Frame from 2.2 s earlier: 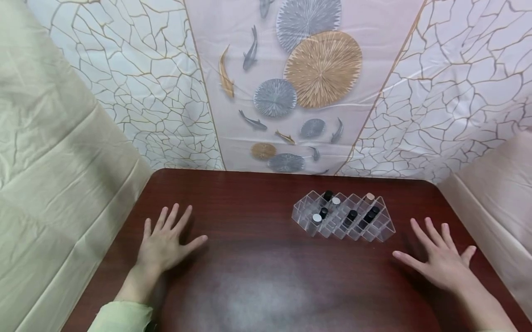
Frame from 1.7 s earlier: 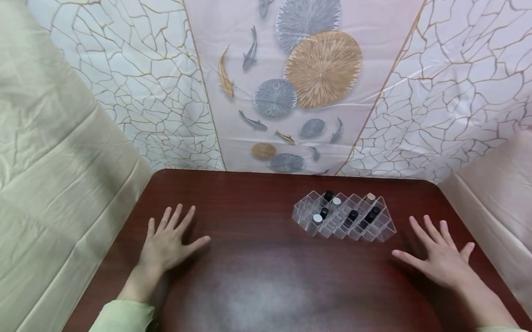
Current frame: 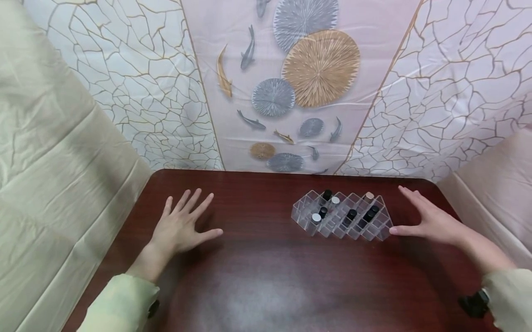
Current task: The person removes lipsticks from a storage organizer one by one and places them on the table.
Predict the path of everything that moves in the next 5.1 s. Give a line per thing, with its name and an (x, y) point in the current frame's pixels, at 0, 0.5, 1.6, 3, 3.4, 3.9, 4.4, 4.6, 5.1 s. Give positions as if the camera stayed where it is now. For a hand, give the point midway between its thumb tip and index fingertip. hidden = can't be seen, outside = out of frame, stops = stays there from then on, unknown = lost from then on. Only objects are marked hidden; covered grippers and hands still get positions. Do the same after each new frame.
clear plastic lipstick organizer: (343, 216) (343, 216) (342, 215) (319, 216) (310, 216) (296, 214) (286, 214) stops
lipstick with silver-white cap: (316, 219) (316, 219) (316, 219) (292, 220) (283, 219) (268, 219) (258, 219) stops
slim black lipstick with gold band: (322, 213) (322, 213) (322, 213) (300, 213) (290, 213) (277, 213) (266, 213) (264, 213) (262, 213)
thick black lipstick: (327, 196) (327, 196) (327, 196) (305, 196) (296, 196) (282, 196) (273, 195) stops
right hand: (399, 206) (391, 209) (382, 212) (358, 213) (349, 212) (336, 211) (326, 210) stops

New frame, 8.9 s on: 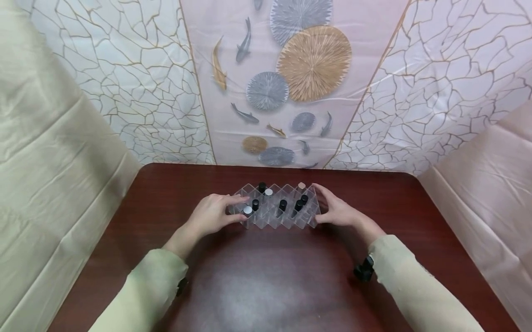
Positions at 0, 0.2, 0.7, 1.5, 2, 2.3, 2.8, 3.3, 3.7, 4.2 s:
lipstick with silver-white cap: (248, 212) (248, 212) (248, 212) (248, 209) (245, 201) (239, 200) (235, 212) (230, 231) (231, 239) (231, 241)
left hand: (254, 208) (254, 208) (255, 209) (255, 205) (251, 195) (246, 193) (241, 206) (236, 225) (237, 233) (237, 236)

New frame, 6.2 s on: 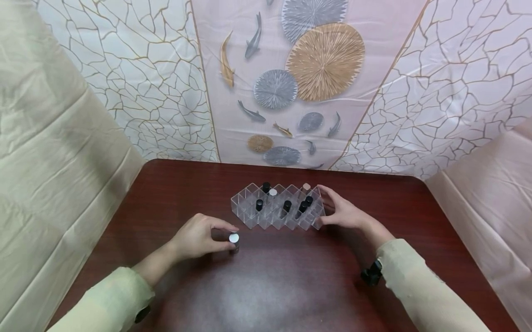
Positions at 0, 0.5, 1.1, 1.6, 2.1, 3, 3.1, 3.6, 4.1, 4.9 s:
slim black lipstick with gold band: (259, 206) (259, 206) (259, 206) (259, 206) (259, 206) (259, 206) (259, 206) (261, 204) (259, 203) (259, 220)
left hand: (242, 238) (243, 235) (249, 220) (261, 205) (266, 199) (267, 202) (267, 202) (268, 202) (266, 199) (267, 215)

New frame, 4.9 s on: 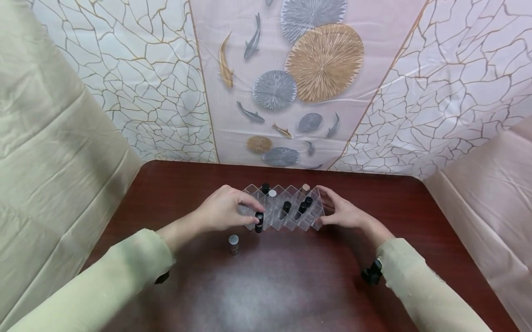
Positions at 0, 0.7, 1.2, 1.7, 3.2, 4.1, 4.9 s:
slim black lipstick with gold band: (259, 221) (255, 236) (253, 244) (252, 247) stops
left hand: (267, 216) (264, 231) (263, 236) (261, 240) (260, 239) (268, 205) (271, 183)

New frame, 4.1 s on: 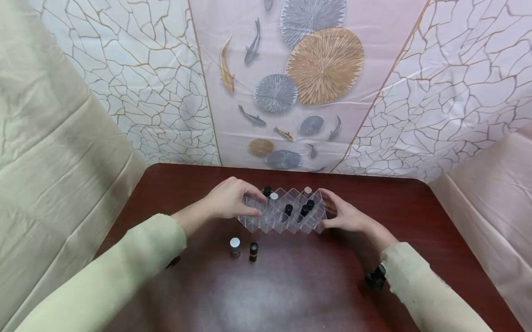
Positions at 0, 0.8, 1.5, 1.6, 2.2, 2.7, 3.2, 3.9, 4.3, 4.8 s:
left hand: (269, 208) (272, 185) (270, 186) (270, 186) (273, 188) (274, 189) (274, 182) (275, 178) (275, 182) (279, 193)

